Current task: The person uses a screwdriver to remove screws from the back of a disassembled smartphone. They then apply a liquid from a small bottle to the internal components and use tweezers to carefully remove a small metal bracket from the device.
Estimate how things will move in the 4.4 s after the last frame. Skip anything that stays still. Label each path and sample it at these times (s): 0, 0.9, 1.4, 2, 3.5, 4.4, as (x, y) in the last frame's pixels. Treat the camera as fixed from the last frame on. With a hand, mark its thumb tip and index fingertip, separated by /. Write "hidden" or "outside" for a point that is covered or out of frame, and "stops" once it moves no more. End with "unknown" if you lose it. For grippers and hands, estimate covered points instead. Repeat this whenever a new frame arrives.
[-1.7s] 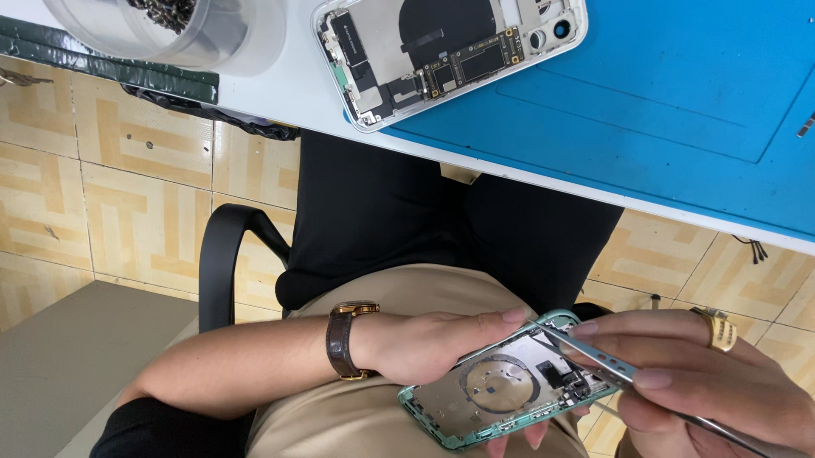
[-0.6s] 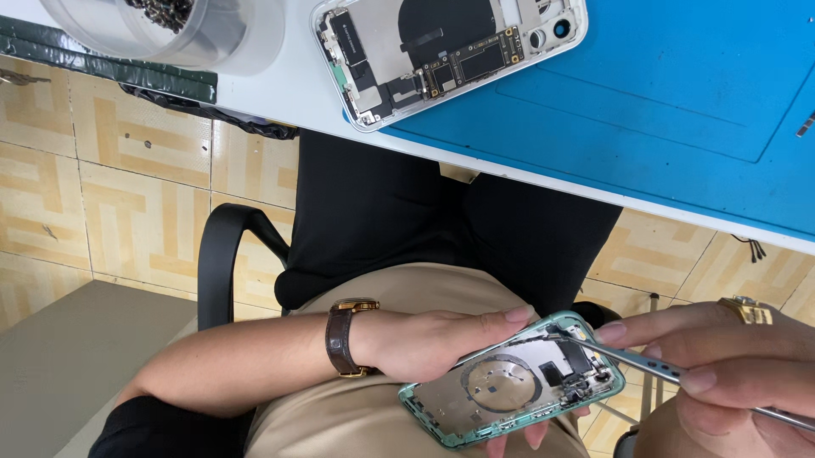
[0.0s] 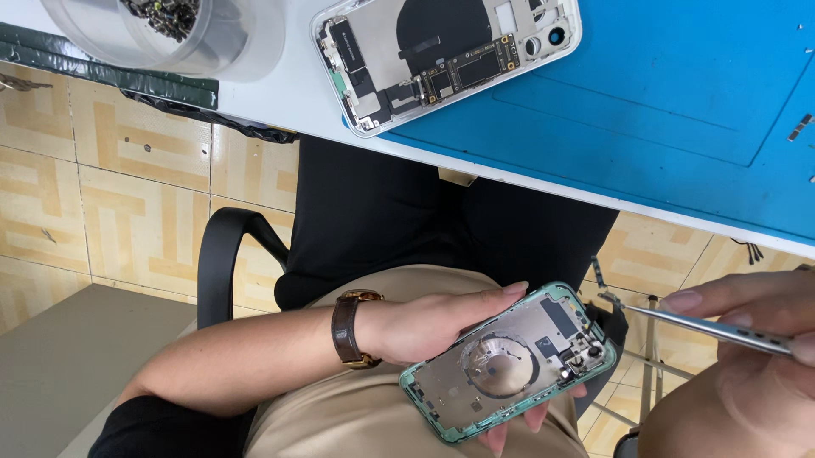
mint green phone housing: (507, 364) (502, 341) (500, 328) (514, 286) (508, 264) (464, 235)
metal tweezers: (726, 332) (762, 120) (759, 355) (621, 301) (594, 269) (635, 276)
black flex cable: (614, 321) (656, 126) stops
left hand: (522, 295)/(560, 374) (514, 276)/(550, 348) (499, 266)/(542, 373) (490, 213)/(573, 286) (484, 199)/(563, 251) (439, 204)/(515, 281)
right hand: (809, 343)/(755, 334) outside/(766, 141) outside/(710, 335) (582, 308)/(621, 285) (550, 281)/(591, 260) (587, 297)/(645, 274)

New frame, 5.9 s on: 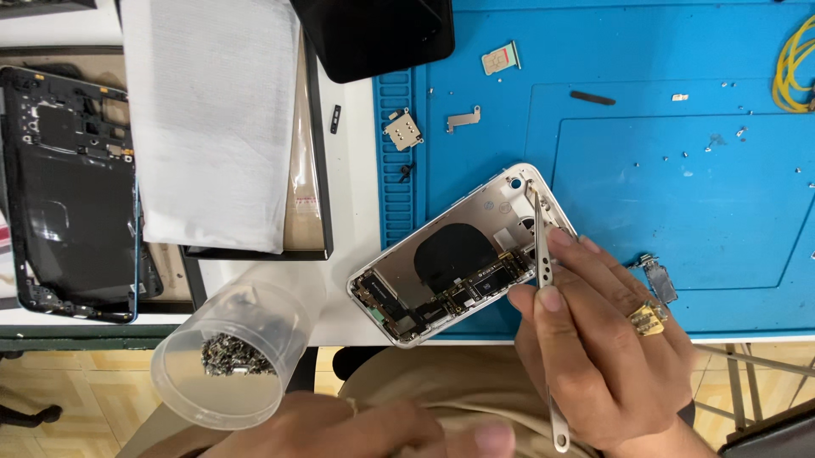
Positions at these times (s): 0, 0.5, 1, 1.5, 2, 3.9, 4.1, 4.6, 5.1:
mint green phone housing: hidden hidden (440, 264) (436, 265) (442, 258) outside outside outside (661, 455)
metal tweezers: (548, 312) (563, 323) (534, 276) (528, 278) (537, 277) outside outside outside outside
right hand: (517, 291)/(541, 298) (527, 298)/(562, 316) (488, 313)/(530, 304) (534, 298)/(533, 276) (494, 315)/(539, 294) outside/(714, 457) outside outside outside

